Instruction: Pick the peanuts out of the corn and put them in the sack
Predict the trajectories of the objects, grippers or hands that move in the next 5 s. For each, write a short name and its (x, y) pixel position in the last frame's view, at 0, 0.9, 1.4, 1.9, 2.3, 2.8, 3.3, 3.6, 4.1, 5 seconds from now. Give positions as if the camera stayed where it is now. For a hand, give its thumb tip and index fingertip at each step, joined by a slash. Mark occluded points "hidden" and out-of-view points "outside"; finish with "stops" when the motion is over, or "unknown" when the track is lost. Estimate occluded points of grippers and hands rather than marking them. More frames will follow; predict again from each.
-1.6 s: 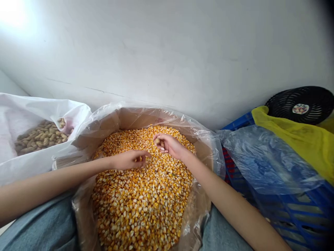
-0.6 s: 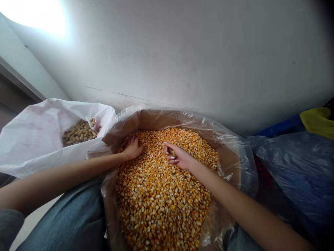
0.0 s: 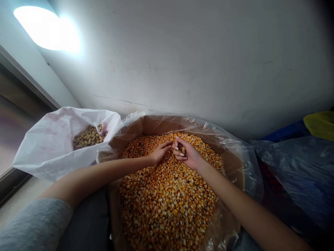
handful of peanuts: (181, 149) (182, 150) (181, 149) (188, 143) (194, 143) (194, 144) (194, 145) (201, 147) (214, 152) (199, 142)
left hand: (169, 145)/(171, 141) (149, 139)/(149, 143) (154, 145)/(158, 153) (168, 150)/(176, 162) (180, 158)/(185, 156) (174, 150)/(178, 152) (170, 154)/(173, 152) (157, 158)/(154, 157) (157, 148)/(158, 150) (158, 143)/(153, 147)
right hand: (176, 138)/(178, 145) (177, 139)/(179, 147) (176, 139)/(177, 146) (185, 131)/(186, 139) (193, 128)/(194, 139) (194, 128)/(197, 142) (192, 129)/(197, 144) (196, 157)/(208, 164) (208, 145)/(204, 148) (168, 156)/(170, 158)

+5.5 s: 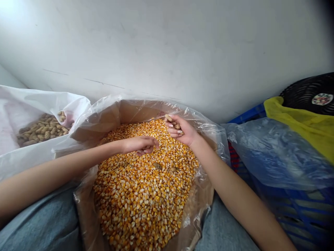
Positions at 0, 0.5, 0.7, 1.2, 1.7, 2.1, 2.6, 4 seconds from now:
handful of peanuts: (174, 124) (186, 135) (192, 139) (206, 152) (207, 152) (176, 150) hidden (147, 139)
handful of peanuts: hidden (148, 139) (137, 126) hidden hidden hidden (124, 121) hidden
left hand: (158, 145)/(159, 150) (153, 135)/(150, 142) (143, 119)/(139, 128) (135, 146)/(135, 146) (127, 169)/(124, 165) (130, 151)/(137, 151) (126, 113)/(131, 122) (132, 134)/(127, 139)
right hand: (170, 117)/(171, 122) (175, 138)/(184, 148) (177, 170)/(179, 170) (200, 143)/(196, 147) (206, 137)/(203, 146) (163, 153)/(160, 152) (122, 166)/(122, 165) (143, 129)/(143, 134)

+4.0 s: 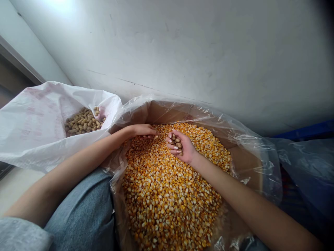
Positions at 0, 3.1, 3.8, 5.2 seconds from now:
left hand: (160, 135)/(153, 139) (121, 139)/(130, 135) (166, 131)/(166, 130) (139, 145)/(141, 144)

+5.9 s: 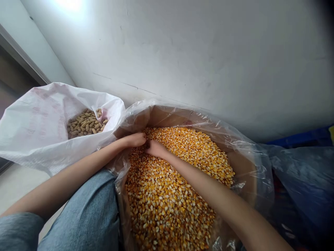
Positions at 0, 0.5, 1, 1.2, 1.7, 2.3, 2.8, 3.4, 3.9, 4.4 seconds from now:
handful of peanuts: hidden (162, 135) (162, 131) (161, 129) (162, 131) (163, 133) (165, 133) hidden hidden (139, 114)
left hand: (144, 140)/(145, 144) (143, 155)/(143, 154) (146, 132)/(146, 140) (148, 134)/(143, 138) (146, 132)/(146, 133) (150, 120)/(151, 125) (150, 129)/(151, 132) (139, 137)/(136, 138) (140, 137)/(140, 138) (101, 102)/(106, 101)
right hand: (146, 150)/(146, 148) (159, 126)/(161, 133) (149, 133)/(148, 135) (162, 125)/(160, 129) (152, 132)/(152, 133) (158, 127)/(156, 126) (166, 126)/(163, 128) (132, 156)/(131, 153) (129, 160)/(129, 152) (131, 108)/(131, 112)

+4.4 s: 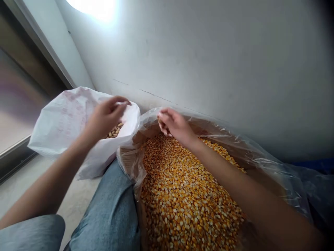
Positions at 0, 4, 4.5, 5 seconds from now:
left hand: (129, 110)/(130, 108) (161, 144)/(162, 143) (168, 137)/(168, 138) unknown
right hand: (156, 118)/(154, 121) (208, 181)/(207, 184) (133, 182)/(125, 174) (153, 170)/(151, 161)

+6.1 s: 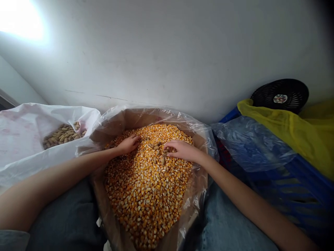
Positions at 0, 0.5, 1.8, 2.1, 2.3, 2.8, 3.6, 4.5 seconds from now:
handful of peanuts: hidden hidden (174, 139) (172, 142) (174, 142) (178, 142) (184, 143) (185, 144)
handful of peanuts: hidden hidden hidden hidden (141, 131) (146, 136) (150, 142) (149, 136)
left hand: (139, 143)/(142, 139) (140, 139)/(142, 139) (155, 140)/(151, 143) (152, 135)/(152, 139) (142, 125)/(145, 131) (151, 138)/(149, 139) (155, 146)/(152, 146) (157, 139)/(156, 140)
right hand: (168, 155)/(164, 150) (169, 142)/(168, 140) (173, 133)/(171, 137) (169, 133)/(170, 139) (157, 142)/(160, 142) (158, 140)/(159, 142) (179, 136)/(181, 141) (179, 137)/(178, 140)

